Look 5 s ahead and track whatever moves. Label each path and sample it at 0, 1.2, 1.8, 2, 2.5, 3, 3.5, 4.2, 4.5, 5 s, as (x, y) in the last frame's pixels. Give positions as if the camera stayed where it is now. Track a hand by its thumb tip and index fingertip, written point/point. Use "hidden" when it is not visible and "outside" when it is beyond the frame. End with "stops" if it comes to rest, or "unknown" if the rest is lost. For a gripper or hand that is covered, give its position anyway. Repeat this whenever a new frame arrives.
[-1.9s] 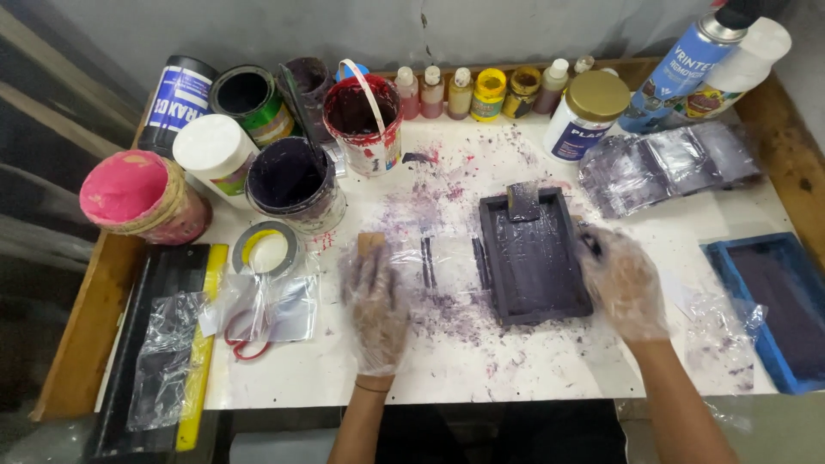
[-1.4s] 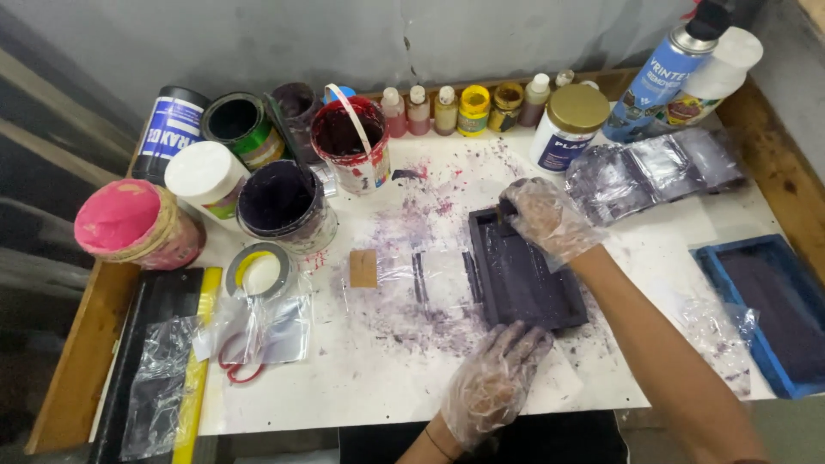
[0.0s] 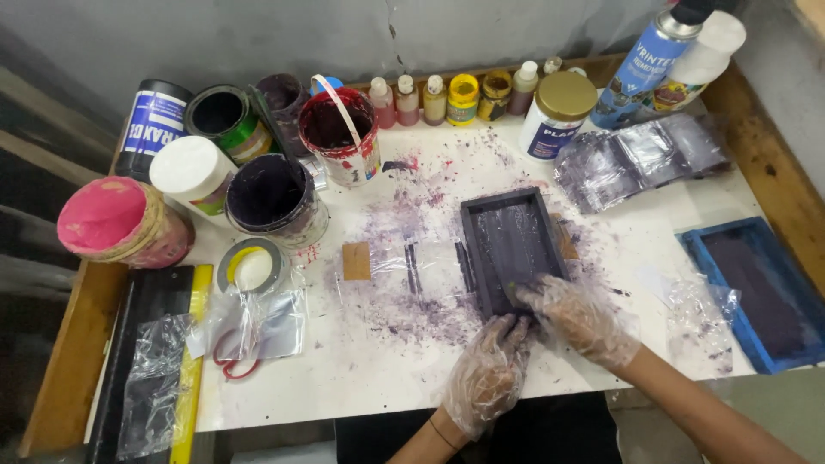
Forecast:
dark screen-printing frame: (513, 254) (512, 255) (512, 251) (512, 253) (555, 243) (518, 209) (454, 176) stops
small ink-stained squeegee: (520, 295) (501, 200) (501, 200) (501, 200) (546, 186) (468, 183) (416, 178) stops
clear plastic strip with dark printed stripes: (434, 268) (434, 267) (431, 268) (433, 269) (450, 267) (450, 268) (452, 269) (448, 271) (458, 267) (641, 199)
left hand: (523, 354)/(537, 326) (389, 261)/(378, 236) (377, 260)/(354, 223) (370, 266)/(347, 228) (367, 262)/(343, 229) (371, 269)/(356, 231) (373, 272)/(360, 233) (369, 279)/(350, 236) (372, 268)/(358, 237) (533, 207)/(519, 188)
right hand: (547, 308)/(517, 288) (535, 264)/(554, 252) (542, 262)/(553, 242) (545, 264)/(555, 248) (589, 248)/(602, 239) (570, 153)/(555, 147) (466, 144)/(459, 136) (534, 224)/(516, 216) (534, 243)/(526, 234) (740, 172)/(735, 167)

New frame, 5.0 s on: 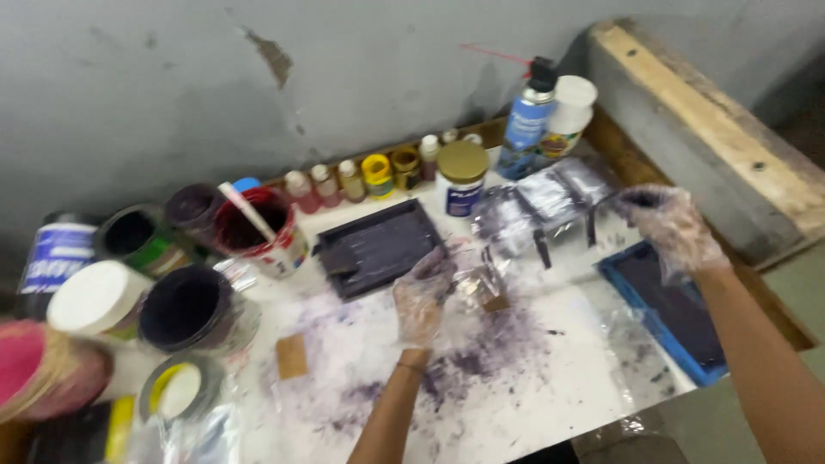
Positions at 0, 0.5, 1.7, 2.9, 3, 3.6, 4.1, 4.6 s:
clear plastic strip with dark printed stripes: (541, 245) (546, 199) (537, 204) hidden hidden hidden hidden hidden
clear unprinted plastic sheet: hidden hidden hidden (206, 447) (203, 443) (204, 437) (227, 441) (221, 438)
left hand: (451, 268)/(438, 251) (480, 207)/(481, 201) (477, 273)/(470, 240) outside outside outside outside/(251, 463) outside/(201, 449)
right hand: (613, 208)/(610, 204) (605, 145)/(602, 140) (556, 233)/(562, 231) (221, 401)/(227, 392) (226, 398)/(231, 389) (219, 386)/(229, 381) (196, 400)/(204, 375) (232, 442)/(235, 406)

